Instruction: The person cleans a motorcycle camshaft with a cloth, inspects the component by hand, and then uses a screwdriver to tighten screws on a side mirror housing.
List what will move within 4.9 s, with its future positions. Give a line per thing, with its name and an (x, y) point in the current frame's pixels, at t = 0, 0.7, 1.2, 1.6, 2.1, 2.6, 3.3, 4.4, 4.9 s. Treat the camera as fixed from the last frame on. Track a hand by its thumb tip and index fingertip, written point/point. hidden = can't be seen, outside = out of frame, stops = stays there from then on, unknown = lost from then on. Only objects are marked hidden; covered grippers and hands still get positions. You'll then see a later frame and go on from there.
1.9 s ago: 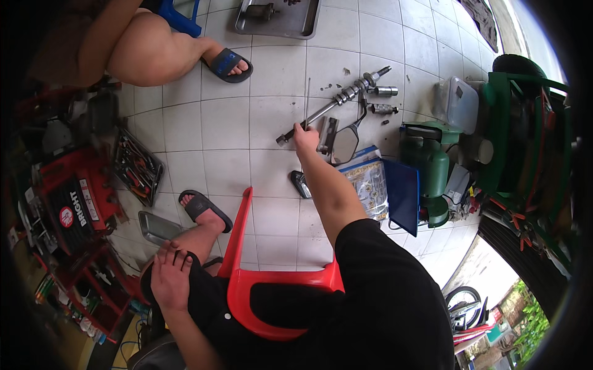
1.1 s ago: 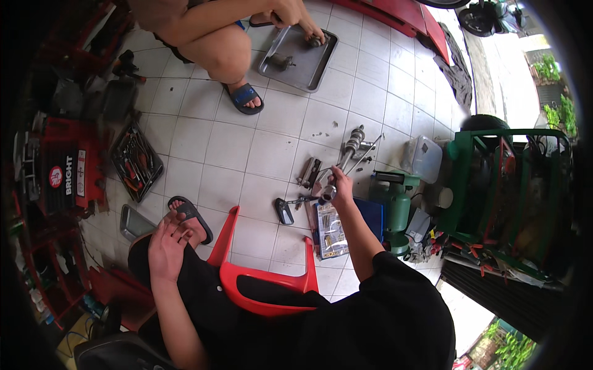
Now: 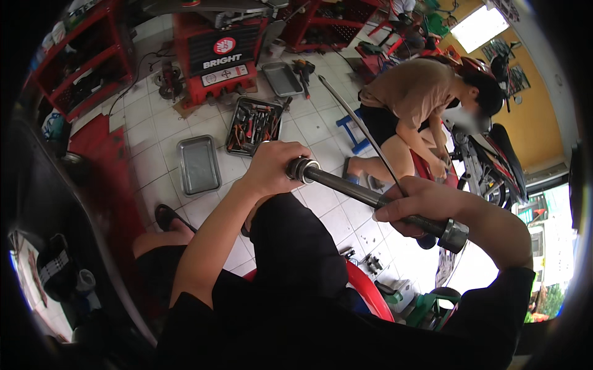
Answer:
threaded steel shaft with collars: (320, 176) (180, 138) (154, 146) (148, 174) (153, 151) (158, 149) (146, 152) (139, 125) (139, 125)
long blue-handled screwdriver: (375, 148) (216, 122) (206, 165) (204, 166) (209, 152) (209, 152) (198, 173) (210, 163) (207, 164)
large steel hex nut: (453, 236) (133, 61) (107, 94) (89, 135) (100, 102) (111, 93) hidden (85, 28) (82, 23)
left hand: (306, 175)/(307, 160) (195, 138)/(195, 139) (160, 138)/(163, 141) (121, 147)/(125, 148) (154, 138)/(159, 140) (159, 136)/(164, 139) (137, 132)/(150, 138) (57, 125)/(126, 90) (49, 131)/(127, 85)
right hand: (377, 218)/(397, 228) (202, 136)/(201, 146) (202, 199)/(207, 194) (200, 211)/(205, 212) (195, 197)/(200, 196) (195, 198)/(200, 201) (195, 209)/(201, 205) (197, 203)/(196, 198) (196, 201)/(197, 197)

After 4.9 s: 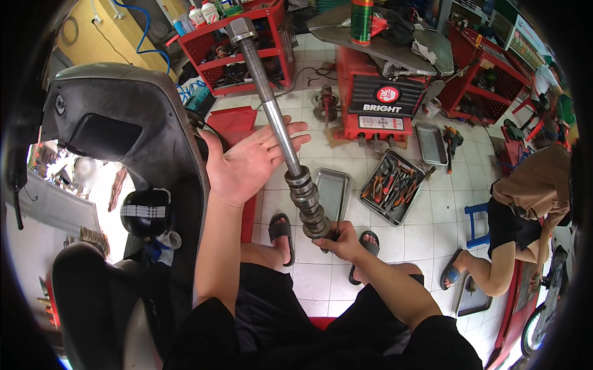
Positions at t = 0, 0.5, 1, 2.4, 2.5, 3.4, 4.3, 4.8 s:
threaded steel shaft with collars: (291, 159) (294, 153) (298, 153) (293, 151) (294, 155) (344, 231) (342, 208) (340, 222)
long blue-handled screwdriver: (340, 215) (341, 211) (340, 213) hidden hidden (343, 181) (399, 150) (384, 175)
large steel hex nut: (241, 30) (250, 26) (259, 24) (231, 36) (218, 45) (350, 260) (361, 170) (351, 195)
left hand: (193, 131)/(291, 122) (203, 124)/(296, 116) (210, 124)/(303, 118) (284, 138)/(298, 119) (287, 147)/(298, 120) (352, 239)/(368, 230) (343, 219)/(345, 213) (352, 224)/(348, 233)
right hand: (314, 242)/(316, 238) (315, 240)/(316, 236) (314, 240)/(316, 236) (319, 227)/(329, 226) (330, 218)/(337, 216) (333, 204)/(333, 198) (365, 174)/(370, 167) (347, 203)/(355, 190)

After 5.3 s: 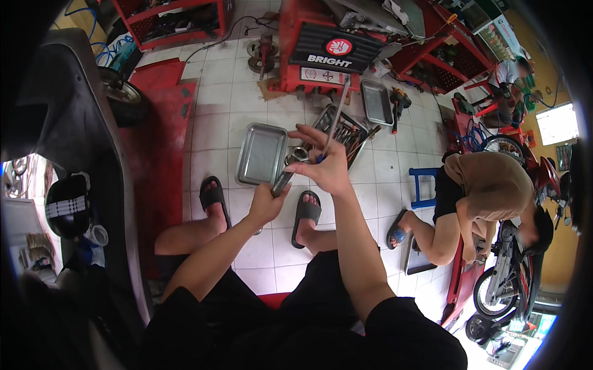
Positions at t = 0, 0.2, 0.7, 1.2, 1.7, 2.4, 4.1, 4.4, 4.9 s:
long blue-handled screwdriver: (332, 134) (348, 133) (329, 131) (319, 119) (332, 131) (340, 128) (317, 130) (310, 131) (334, 152)
large steel hex nut: (298, 155) (298, 147) (293, 144) (291, 136) (293, 150) (289, 143) (280, 151) (282, 152) (291, 155)
left hand: (289, 185)/(278, 202) (289, 183)/(278, 200) (280, 190)/(277, 187) (273, 179)/(269, 179) (273, 181)/(265, 183) (285, 179)/(276, 195) (279, 176)/(273, 191) (280, 179)/(274, 192) (287, 183)/(278, 197)
right hand: (289, 168)/(301, 127) (299, 158)/(309, 128) (293, 156)/(300, 120) (284, 155)/(296, 121) (293, 161)/(309, 118) (297, 152)/(310, 117) (274, 165)/(299, 113) (273, 172)/(302, 113) (282, 174)/(299, 117)

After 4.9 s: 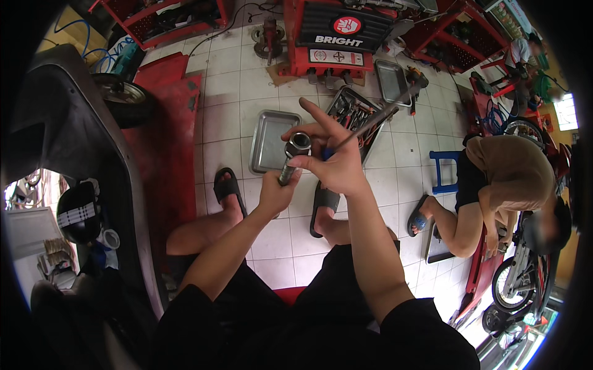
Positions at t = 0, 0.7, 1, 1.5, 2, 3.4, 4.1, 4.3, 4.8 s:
threaded steel shaft with collars: (284, 180) (301, 206) (293, 184) (296, 183) (293, 188) (252, 191) (253, 191) (260, 191) (264, 193)
long blue-handled screwdriver: (347, 141) (383, 148) (361, 121) (353, 106) (333, 111) (364, 120) (360, 112) (355, 117) (353, 118)
large steel hex nut: (298, 145) (326, 180) (304, 132) (307, 128) (309, 156) (339, 114) (335, 113) stops
left hand: (299, 173)/(291, 188) (318, 221)/(312, 220) (316, 190)/(303, 195) (301, 184)/(290, 195) (299, 183)/(284, 198) (254, 176)/(250, 188) (260, 177)/(255, 192) (273, 179)/(266, 195) (279, 184)/(272, 198)
right hand: (290, 168)/(305, 103) (337, 212)/(305, 119) (300, 155)/(312, 95) (302, 158)/(314, 101) (310, 177)/(298, 116) (337, 101)/(343, 113) (341, 102)/(339, 111) (342, 102)/(337, 105) (336, 104)/(336, 114)

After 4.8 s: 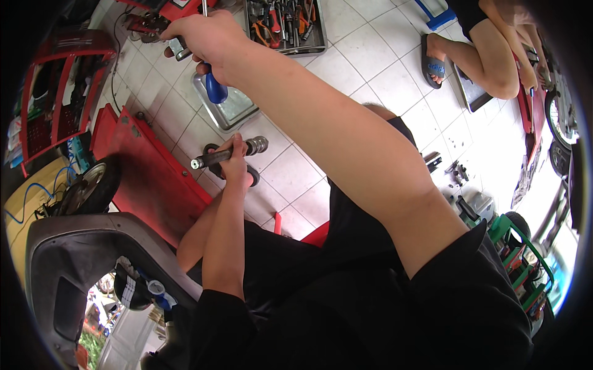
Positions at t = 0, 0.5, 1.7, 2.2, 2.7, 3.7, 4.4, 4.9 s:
threaded steel shaft with collars: (230, 153) (229, 152) (233, 141) (244, 129) (235, 136) (219, 147) (225, 145) (227, 143)
long blue-handled screwdriver: (206, 23) (205, 33) (204, 137) (204, 106) (194, 85) (167, 142) (169, 139) (171, 133)
large steel hex nut: (180, 47) (178, 50) (208, 142) (239, 113) (222, 124) (192, 148) (195, 147) (199, 146)
left hand: (238, 133)/(242, 151) (244, 133)/(246, 149) (257, 121)/(256, 119) (251, 122)/(254, 131) (243, 126)/(247, 127) (238, 133)/(236, 138) (247, 129)/(246, 133) (252, 129)/(249, 126)
right hand: (168, 37)/(182, 42) (173, 37)/(176, 44) (219, 153)/(193, 127) (220, 153)/(186, 125) (204, 149)/(175, 121) (207, 165)/(174, 137) (213, 160)/(180, 140) (214, 158)/(178, 139)

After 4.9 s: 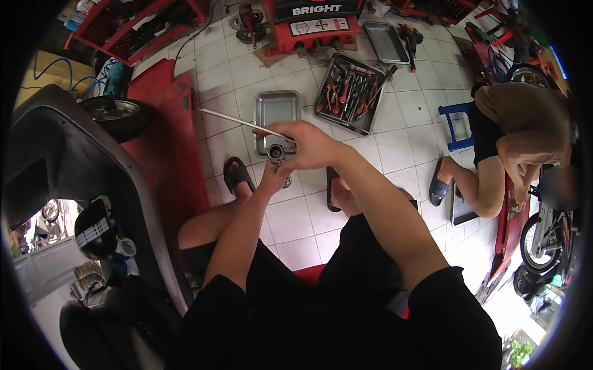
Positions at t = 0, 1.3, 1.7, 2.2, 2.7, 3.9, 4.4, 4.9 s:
long blue-handled screwdriver: (261, 129) (269, 123) (259, 129) (266, 112) (265, 117) (271, 120) (261, 127) (265, 121)
right hand: (282, 169)/(262, 136) (294, 162)/(269, 123) (280, 170)/(260, 130) (278, 165)/(265, 123) (280, 164)/(265, 117) (284, 163)/(268, 125) (280, 165)/(267, 127) (282, 161)/(272, 124)

